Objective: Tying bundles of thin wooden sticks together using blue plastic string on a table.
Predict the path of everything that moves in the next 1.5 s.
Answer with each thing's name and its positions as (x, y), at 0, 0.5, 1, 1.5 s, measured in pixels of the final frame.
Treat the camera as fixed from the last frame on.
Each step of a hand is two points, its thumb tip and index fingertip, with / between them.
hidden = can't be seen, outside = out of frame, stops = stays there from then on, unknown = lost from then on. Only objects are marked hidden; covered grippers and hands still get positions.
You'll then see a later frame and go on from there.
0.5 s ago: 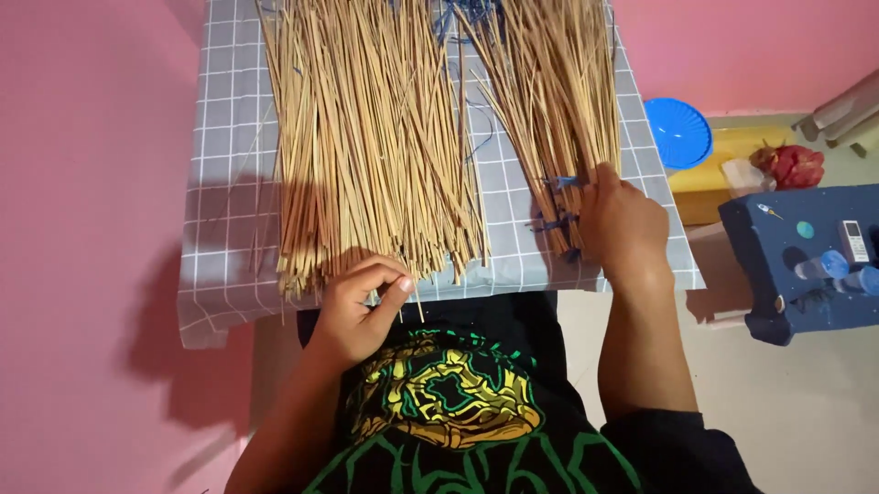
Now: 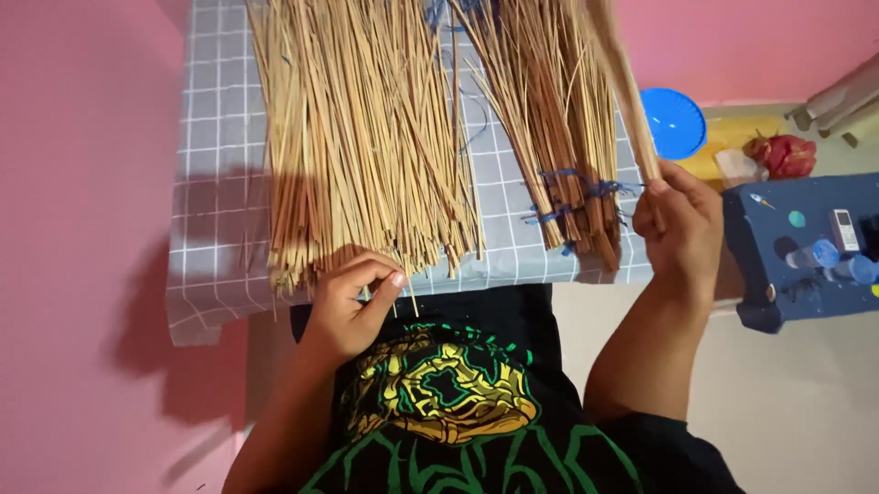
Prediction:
tied bundle of thin wooden sticks: (626, 93) (666, 126) (593, 123) (636, 73)
right hand: (650, 183)/(637, 161) (531, 207)/(540, 184) (501, 227)/(504, 210) (631, 172)/(641, 137)

